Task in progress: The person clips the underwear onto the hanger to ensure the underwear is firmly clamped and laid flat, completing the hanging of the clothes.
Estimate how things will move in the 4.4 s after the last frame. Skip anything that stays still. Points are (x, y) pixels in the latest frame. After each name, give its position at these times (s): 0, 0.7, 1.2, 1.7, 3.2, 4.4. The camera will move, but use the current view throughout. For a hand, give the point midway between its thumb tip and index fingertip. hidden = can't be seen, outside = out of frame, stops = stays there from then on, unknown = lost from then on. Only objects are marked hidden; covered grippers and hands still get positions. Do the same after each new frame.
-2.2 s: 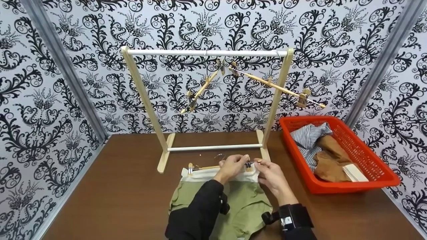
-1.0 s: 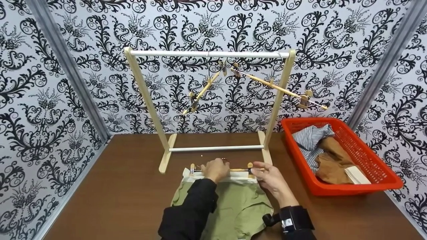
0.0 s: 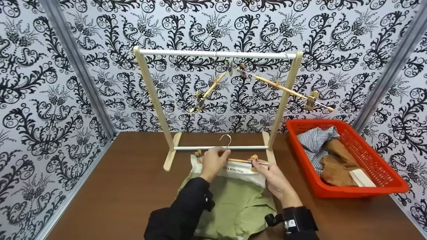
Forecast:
green underwear with white waistband: (228, 197) (223, 195) (209, 194) (190, 187) (168, 152) (169, 99)
wooden clip hanger: (228, 159) (222, 155) (208, 157) (189, 147) (160, 78) (157, 83)
left hand: (231, 153) (207, 152) (194, 148) (184, 136) (156, 71) (159, 78)
right hand: (251, 164) (238, 161) (218, 169) (195, 164) (158, 90) (152, 99)

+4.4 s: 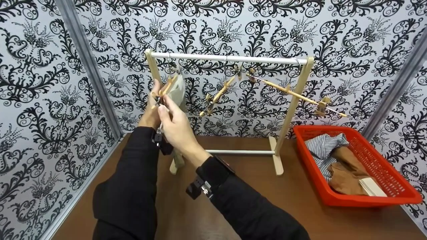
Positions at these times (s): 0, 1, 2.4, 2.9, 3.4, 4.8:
green underwear with white waistband: (179, 101) (172, 119) stops
brown underwear with cream waistband: (350, 174) (350, 174) (348, 174) (347, 173) (347, 172) (277, 151)
left hand: (169, 81) (149, 82) (333, 198) (344, 200) (343, 195) (262, 172)
right hand: (163, 101) (181, 136) (351, 178) unknown

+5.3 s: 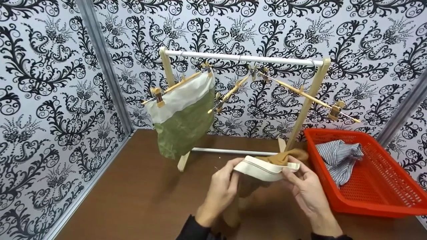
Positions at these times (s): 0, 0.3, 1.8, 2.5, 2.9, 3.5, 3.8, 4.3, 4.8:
brown underwear with cream waistband: (267, 169) (260, 171) (264, 193) (261, 194) (256, 195) (253, 207) (249, 207) (245, 206) (245, 205)
left hand: (243, 166) (237, 163) (231, 178) (213, 170) (206, 168) (207, 178) (206, 180) (203, 182) (207, 173)
right hand: (288, 164) (279, 168) (294, 172) (310, 168) (311, 173) (300, 183) (292, 178) (282, 182) (283, 179)

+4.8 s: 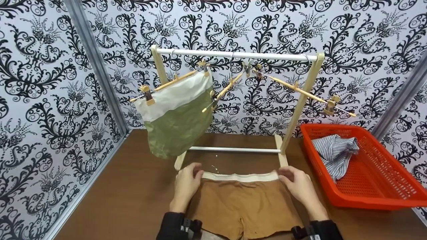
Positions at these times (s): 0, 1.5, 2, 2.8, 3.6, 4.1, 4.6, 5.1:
left hand: (204, 171) (227, 200) (227, 202) (226, 203) (224, 166) (206, 111) (212, 109) (215, 111)
right hand: (280, 175) (269, 206) (269, 207) (263, 209) (258, 175) (249, 111) (235, 86) (230, 85)

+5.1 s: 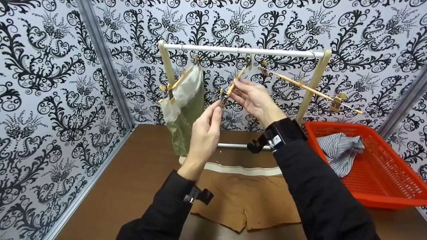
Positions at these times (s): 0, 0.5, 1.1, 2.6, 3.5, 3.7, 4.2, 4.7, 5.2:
wooden clip hanger: (235, 82) (234, 78) (237, 90) (258, 133) (263, 160) (258, 165) (254, 179) (254, 182) (253, 169)
left hand: (221, 106) (226, 110) (237, 127) (230, 142) (223, 148) (222, 148) (224, 160) (226, 166) (218, 157)
right hand: (235, 81) (235, 79) (237, 91) (258, 140) (269, 176) (266, 181) (267, 192) (265, 192) (280, 167)

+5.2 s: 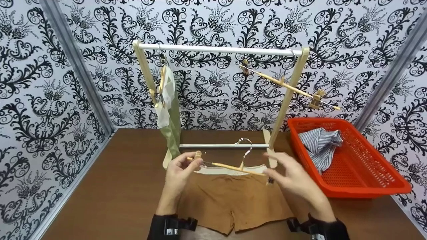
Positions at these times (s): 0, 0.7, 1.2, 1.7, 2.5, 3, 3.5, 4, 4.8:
brown underwear with cream waistband: (234, 198) (234, 198) (234, 198) (234, 198) (234, 198) (234, 198) (234, 198) (234, 198) (225, 196)
left hand: (202, 160) (203, 157) (203, 160) (203, 160) (204, 163) (201, 163) (201, 165) (198, 166) (195, 169)
right hand: (264, 166) (273, 163) (271, 162) (267, 162) (260, 164) (258, 167) (258, 165) (257, 155) (207, 163)

